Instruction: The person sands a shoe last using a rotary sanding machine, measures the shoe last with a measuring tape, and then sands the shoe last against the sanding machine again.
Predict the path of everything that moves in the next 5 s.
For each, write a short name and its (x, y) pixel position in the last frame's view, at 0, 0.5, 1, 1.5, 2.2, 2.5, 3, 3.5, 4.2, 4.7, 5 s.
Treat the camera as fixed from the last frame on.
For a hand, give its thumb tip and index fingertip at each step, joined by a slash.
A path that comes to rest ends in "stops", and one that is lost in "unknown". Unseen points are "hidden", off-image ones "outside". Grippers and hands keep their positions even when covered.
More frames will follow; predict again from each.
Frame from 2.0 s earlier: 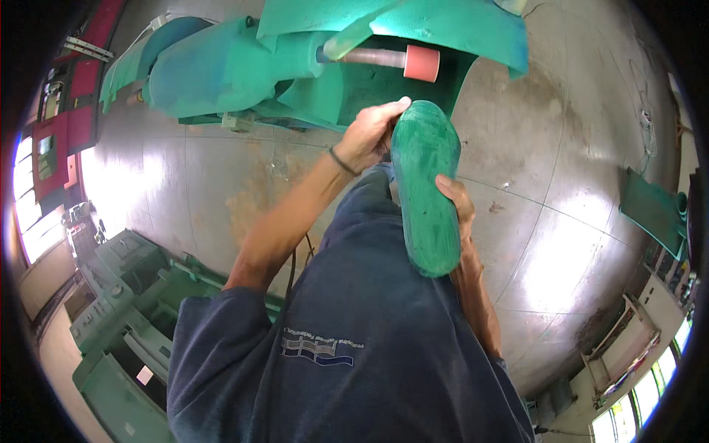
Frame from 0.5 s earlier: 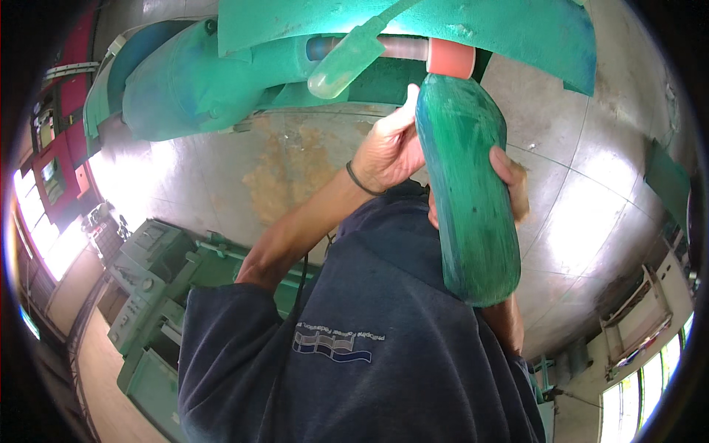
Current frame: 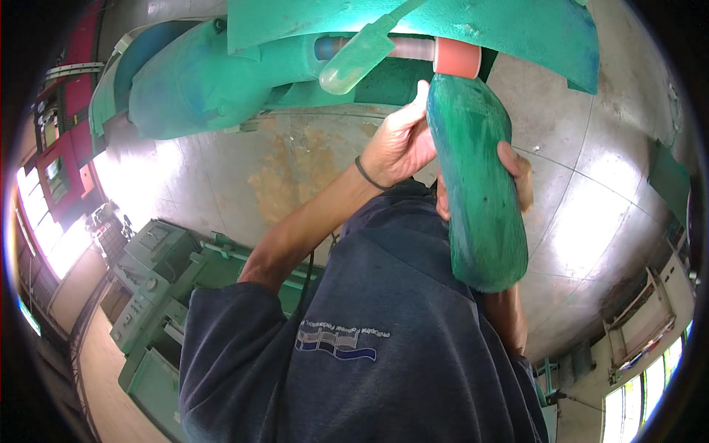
green shoe last: (477, 183) (470, 178) (461, 187) (453, 179) (445, 174) (444, 176) (447, 183) (466, 199) (475, 164) (451, 164) (444, 163)
left hand: (418, 84)/(460, 89) (408, 82)/(451, 82) (406, 97)/(444, 93) (399, 93)/(435, 89) (394, 93)/(425, 86) (393, 97)/(420, 88) (392, 101)/(425, 95) (411, 117)/(443, 104) (419, 71)/(460, 77) (394, 84)/(430, 77) (388, 90)/(412, 80)
right hand: (514, 145)/(458, 150) (504, 138)/(451, 148) (496, 157)/(448, 152) (489, 144)/(444, 150) (476, 137)/(438, 147) (472, 138)/(433, 153) (475, 149)/(437, 160) (500, 176)/(453, 176) (510, 134)/(457, 137) (479, 136)/(436, 145) (467, 129)/(433, 144)

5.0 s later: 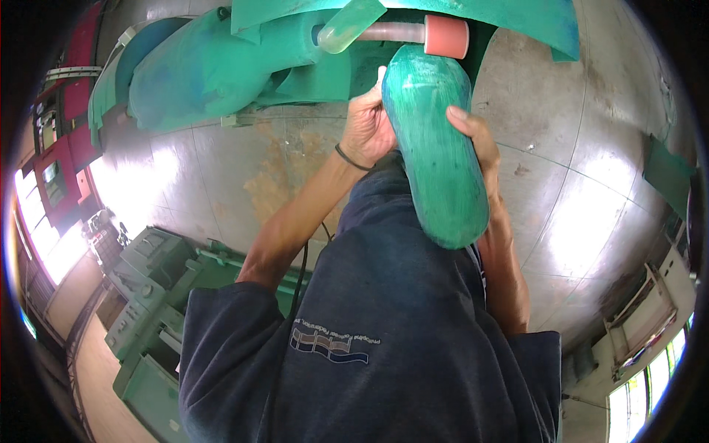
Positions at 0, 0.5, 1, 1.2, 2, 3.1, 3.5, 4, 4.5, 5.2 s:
green shoe last: (436, 146) (440, 159) (464, 186) (477, 201) (495, 234) (515, 215) (444, 155) (431, 87) (433, 83) (435, 91)
left hand: (381, 79)/(403, 69) (387, 79)/(417, 76) (450, 132)/(468, 109) (495, 160)/(492, 126) (472, 294)/(478, 232) (425, 225)/(454, 199) (400, 90)/(422, 111) (408, 58)/(430, 74) (406, 64)/(434, 73) (412, 66)/(431, 80)
right hand: (457, 108)/(425, 127) (464, 123)/(428, 134) (490, 185)/(456, 161) (493, 218)/(468, 165) (547, 219)/(504, 190) (511, 260)/(533, 193) (405, 215)/(451, 151) (396, 104)/(415, 74) (418, 70)/(422, 79) (464, 90)/(451, 83)

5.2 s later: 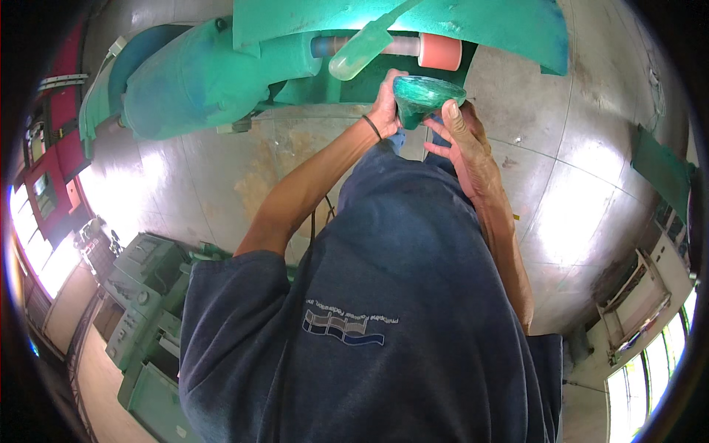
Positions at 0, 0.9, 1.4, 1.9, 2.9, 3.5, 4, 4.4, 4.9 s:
green shoe last: (427, 97) (422, 94) (417, 90) (411, 93) (414, 191) (402, 213) (401, 218) (398, 213) (399, 209)
left hand: (403, 71)/(421, 85) (396, 62)/(412, 70) (392, 64)/(416, 76) (391, 69)/(416, 80) (409, 199)/(415, 183) (398, 227)/(405, 207) (396, 232)/(404, 212) (395, 228)/(402, 205) (394, 222)/(405, 199)
right hand: (456, 102)/(442, 91) (435, 117)/(452, 80) (446, 98)/(445, 85) (427, 110)/(436, 84) (417, 193)/(430, 160) (432, 244)/(445, 202) (421, 255)/(437, 204) (419, 257)/(433, 207) (422, 261)/(432, 216)

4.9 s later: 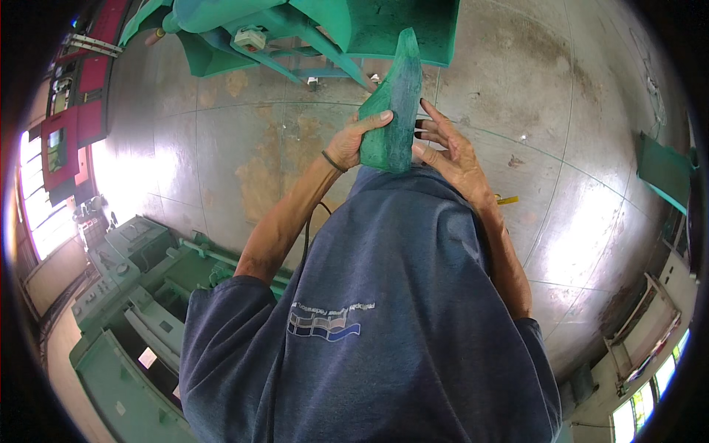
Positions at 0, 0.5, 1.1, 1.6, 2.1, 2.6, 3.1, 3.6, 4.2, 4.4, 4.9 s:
green shoe last: (393, 107) (407, 111) (406, 107) (430, 80) (445, 100) (448, 98) (456, 96) (374, 107) (390, 88) (398, 78) (436, 92)
yellow measuring tape: (507, 200) (507, 200) (507, 200) (507, 200) (507, 200) (507, 200) (507, 200) (507, 200) (489, 165) (492, 174) (432, 77)
left hand: (387, 113)/(401, 105) (399, 118)/(411, 111) (402, 114)/(412, 108) (424, 149)/(410, 83) (425, 132)/(424, 94) (420, 111)/(426, 61) (428, 119)/(432, 85) (362, 86)/(371, 85) (364, 58)/(388, 66) (377, 48)/(412, 63) (448, 90)/(449, 81)
right hand: (418, 144)/(428, 102) (420, 85)/(446, 47) (411, 82)/(443, 47) (436, 95)/(435, 75) (462, 99)/(441, 97) (468, 103)/(441, 95) (472, 95)/(445, 89) (559, 166)/(553, 168) (510, 168)/(499, 171) (529, 151)/(519, 154) (470, 86)/(453, 93)

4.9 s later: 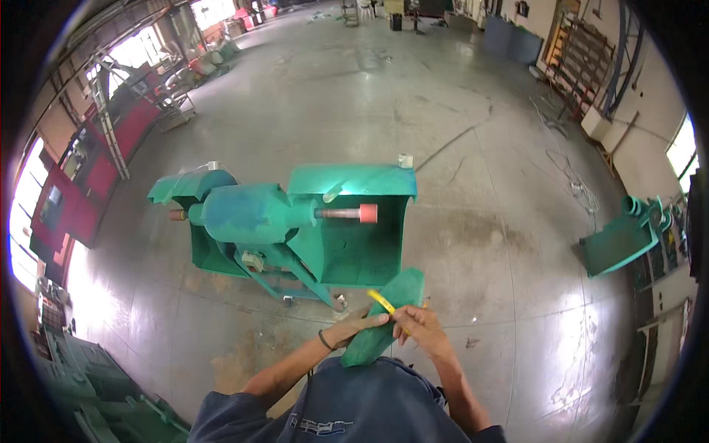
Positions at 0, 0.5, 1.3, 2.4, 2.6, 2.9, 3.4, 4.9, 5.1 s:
green shoe last: (382, 318) (357, 319) (354, 326) (369, 328) (368, 330) (368, 329) (351, 322) (354, 330) (353, 330)
yellow measuring tape: (382, 301) (425, 337) (455, 363) (371, 324) (371, 325) (372, 321) (374, 315) (390, 314) (388, 315)
left hand: (388, 317)/(391, 308) (359, 304)/(365, 307) (355, 317)/(364, 320) (366, 325)/(367, 323) (363, 326)/(368, 327) (365, 319)/(367, 323) (341, 294)/(355, 301) (343, 300)/(368, 310) (341, 299)/(364, 308)
right hand: (400, 312)/(391, 318) (508, 371)/(491, 367) (635, 376)/(633, 360) (382, 335)/(381, 341) (382, 332)/(380, 339) (384, 330)/(382, 338) (406, 331)/(400, 342) (427, 321)/(421, 331) (426, 326)/(419, 335)

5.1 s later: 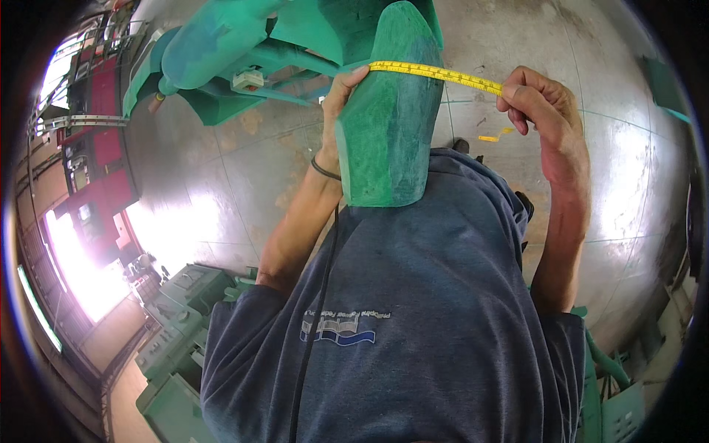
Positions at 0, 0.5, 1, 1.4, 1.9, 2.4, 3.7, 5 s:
green shoe last: (390, 111) (389, 110) (392, 128) (408, 130) (438, 164) (452, 196) (437, 176) (440, 165)
yellow measuring tape: (440, 73) (438, 73) (426, 74) (420, 100) (464, 167) (476, 138) (487, 138) (474, 154)
left hand: (354, 69)/(398, 73) (359, 66)/(403, 74) (388, 79)/(444, 110) (425, 119)/(452, 135) (444, 130)/(455, 137) (459, 210)/(457, 172) (468, 167)/(460, 149) (463, 155)/(462, 119)
right hand: (512, 91)/(502, 107) (505, 97)/(501, 116) (473, 92)/(469, 108) (456, 105)/(452, 115) (470, 78)/(452, 90) (477, 130)/(473, 142) (506, 174)/(502, 161) (494, 186)/(482, 184)

